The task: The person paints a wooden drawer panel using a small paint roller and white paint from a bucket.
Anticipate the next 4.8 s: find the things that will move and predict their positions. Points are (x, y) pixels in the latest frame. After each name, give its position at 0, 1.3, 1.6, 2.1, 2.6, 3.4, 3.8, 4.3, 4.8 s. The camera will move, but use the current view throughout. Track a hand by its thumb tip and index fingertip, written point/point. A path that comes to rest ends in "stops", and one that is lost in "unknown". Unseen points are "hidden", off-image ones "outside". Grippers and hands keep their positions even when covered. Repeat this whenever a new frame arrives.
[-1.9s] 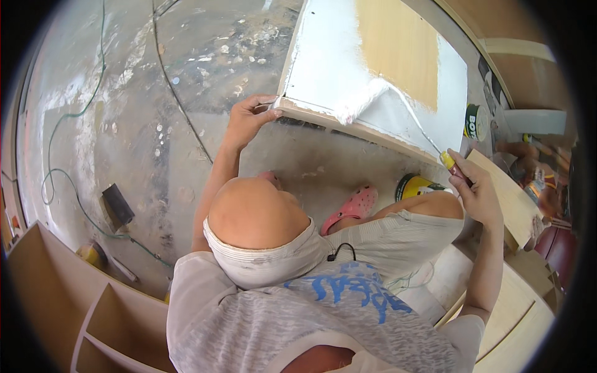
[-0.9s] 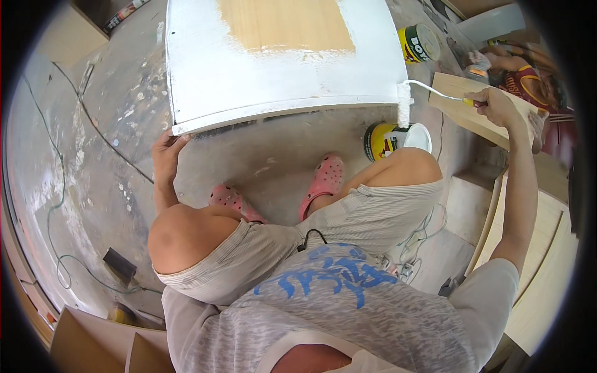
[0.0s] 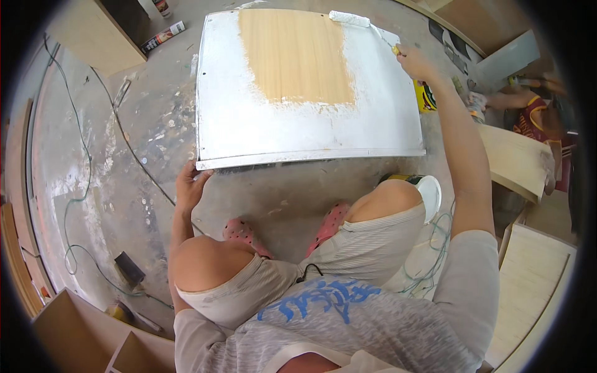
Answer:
small paint roller with red and yellow handle: (378, 32) (408, 130) (404, 87) (420, 108) (421, 83) (306, 10) (392, 116) (352, 36) (364, 72)
wooden drawer with white panel: (306, 89) (305, 90) (303, 93) (303, 92) (300, 94) (301, 89) (293, 89) (299, 87) (301, 86)
right hand: (400, 59)/(398, 53) (452, 170)/(443, 151) (427, 126)/(424, 110) (440, 153)/(438, 133) (444, 116)/(444, 106) (346, 36)/(335, 21) (424, 157)/(412, 130) (384, 70)/(366, 48) (401, 116)/(384, 89)

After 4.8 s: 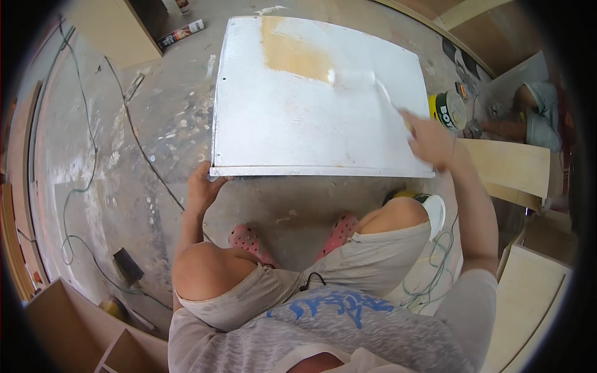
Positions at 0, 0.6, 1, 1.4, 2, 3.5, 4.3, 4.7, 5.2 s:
small paint roller with red and yellow handle: (384, 91) (389, 144) (391, 45) (405, 102) (321, 34) (306, 92) (267, 35) (318, 30) (379, 109)
wooden drawer with white panel: (319, 98) (320, 100) (325, 98) (311, 100) (317, 100) (300, 97) (281, 98) (301, 106) (308, 110)
left hand: (229, 177)/(219, 168) (227, 176)/(217, 166) (232, 174)/(220, 166) (227, 179)/(216, 170) (235, 172)/(224, 164) (231, 177)/(221, 172) (229, 181)/(217, 173) (242, 175)/(234, 166) (232, 171)/(224, 165)
right hand: (416, 137)/(402, 109) (425, 198)/(412, 167) (405, 72)/(396, 60) (438, 152)/(430, 124) (338, 64)/(332, 44) (343, 132)/(329, 106) (309, 54)/(307, 42) (368, 49)/(350, 37) (438, 136)/(418, 118)

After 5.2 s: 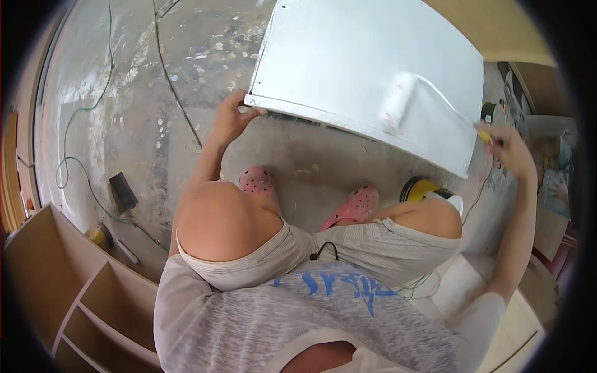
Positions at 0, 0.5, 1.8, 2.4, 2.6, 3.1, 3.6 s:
small paint roller with red and yellow handle: (443, 99) (417, 87) (450, 139) (468, 150) (496, 187) (480, 186) (486, 143)
wooden drawer with white panel: (368, 70) (366, 79) (367, 85) (369, 84) (371, 84) (359, 88) (372, 73)
left hand: (264, 111)/(256, 101) (260, 114)/(250, 102) (259, 113)/(248, 98) (253, 113)/(244, 99) (251, 114)/(243, 99) (248, 114)/(239, 101) (248, 117)/(240, 106)
right hand: (491, 151)/(479, 125) (467, 115)/(443, 92) (490, 171)/(479, 154) (501, 179)/(491, 160) (513, 221)/(511, 203) (484, 226)/(487, 211) (487, 179)/(488, 164)

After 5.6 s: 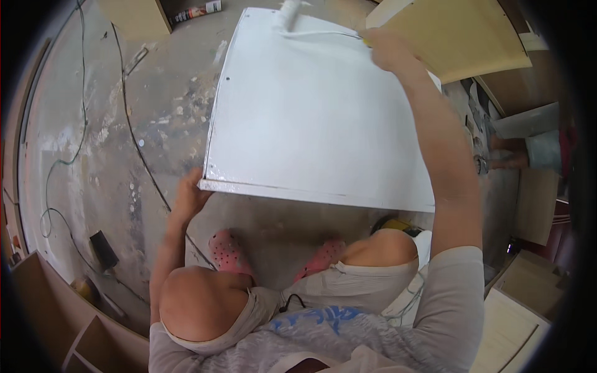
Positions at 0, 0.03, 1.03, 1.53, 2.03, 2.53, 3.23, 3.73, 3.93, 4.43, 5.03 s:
small paint roller with red and yellow handle: (325, 33) (318, 33) (306, 13) (320, 160) (272, 144) (264, 128) (357, 156) (426, 198) (441, 243) (431, 215) (411, 217)
wooden drawer with white panel: (322, 112) (320, 111) (315, 110) (326, 112) (325, 113) (337, 109) (334, 138) stops
left hand: (217, 186)/(213, 174) (216, 188)/(212, 175) (223, 182)/(212, 172) (223, 183)/(214, 174) (226, 183)/(217, 173) (230, 178)/(222, 165) (174, 204)/(172, 199) (166, 301)/(163, 297) (194, 346)/(189, 342) (308, 354)/(298, 348) (369, 275)/(373, 240)
right hand: (390, 53)/(373, 40) (376, 54)/(357, 40) (297, 25)/(301, 26) (336, 216)/(333, 185) (271, 193)/(285, 156) (268, 177)/(279, 146) (328, 232)/(335, 204) (409, 269)/(415, 243) (430, 308)/(431, 288) (447, 267)/(447, 244) (447, 222)/(440, 213)

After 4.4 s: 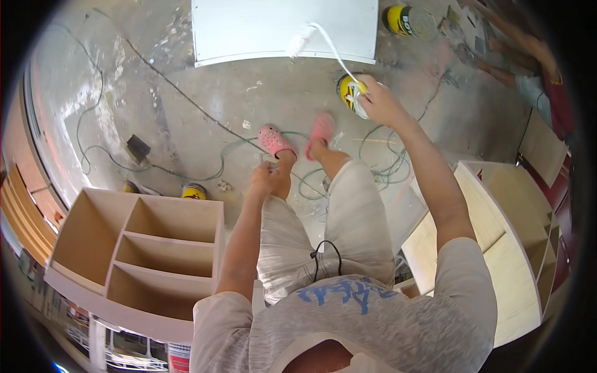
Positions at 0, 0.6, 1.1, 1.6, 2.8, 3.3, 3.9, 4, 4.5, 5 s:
small paint roller with red and yellow handle: (339, 59) (346, 67) (436, 92) (396, 87) (245, 90) (277, 73) (413, 111) (409, 107) (396, 92) (413, 95)
open yellow bucket of white paint: (354, 94) (354, 94) (371, 99) (380, 87) (380, 87) (380, 87) (380, 87) (380, 87) (380, 87) (397, 92)
left hand: (277, 168)/(272, 166) (338, 120)/(340, 92) (356, 116)/(349, 85) (321, 104)/(328, 90) (193, 66)/(189, 60) (175, 48)/(184, 39) (179, 57)/(179, 57) (203, 74)/(195, 72) (339, 93)/(342, 72) (370, 98)/(374, 76)
right hand: (360, 97)/(361, 81) (382, 73)/(372, 65) (426, 118)/(430, 112) (405, 115)/(407, 108) (249, 108)/(253, 109) (289, 97)/(295, 87) (418, 138)/(423, 131) (419, 132)/(425, 127) (420, 93)/(423, 89) (423, 94)/(424, 91)

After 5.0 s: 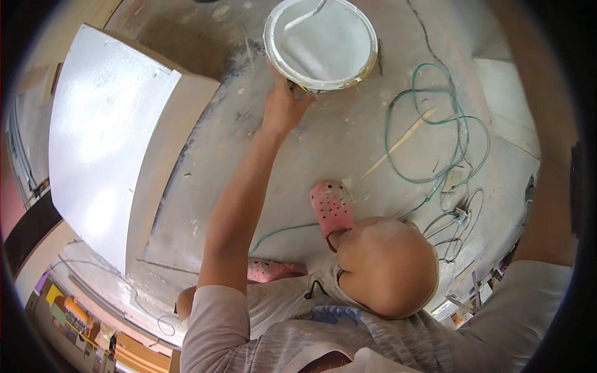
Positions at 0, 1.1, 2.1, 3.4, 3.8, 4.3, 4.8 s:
small paint roller with red and yellow handle: (312, 13) (382, 19) (390, 90) (244, 99) (232, 76) (235, 81) (235, 70)
wooden drawer with white panel: (117, 145) (117, 145) (117, 145) (117, 145) (117, 145) (132, 162) (135, 165)
left hand: (314, 98)/(279, 66) (215, 252)/(204, 233) (212, 268)/(199, 253) (214, 274)/(204, 264) (182, 220)/(192, 210) (158, 222)/(166, 185) (156, 225)/(162, 188)
right hand: outside (449, 42)/(451, 24) (400, 127)/(396, 133) (275, 119)/(279, 115) (283, 103)/(286, 90) (272, 96)/(282, 95) (276, 85)/(286, 85)

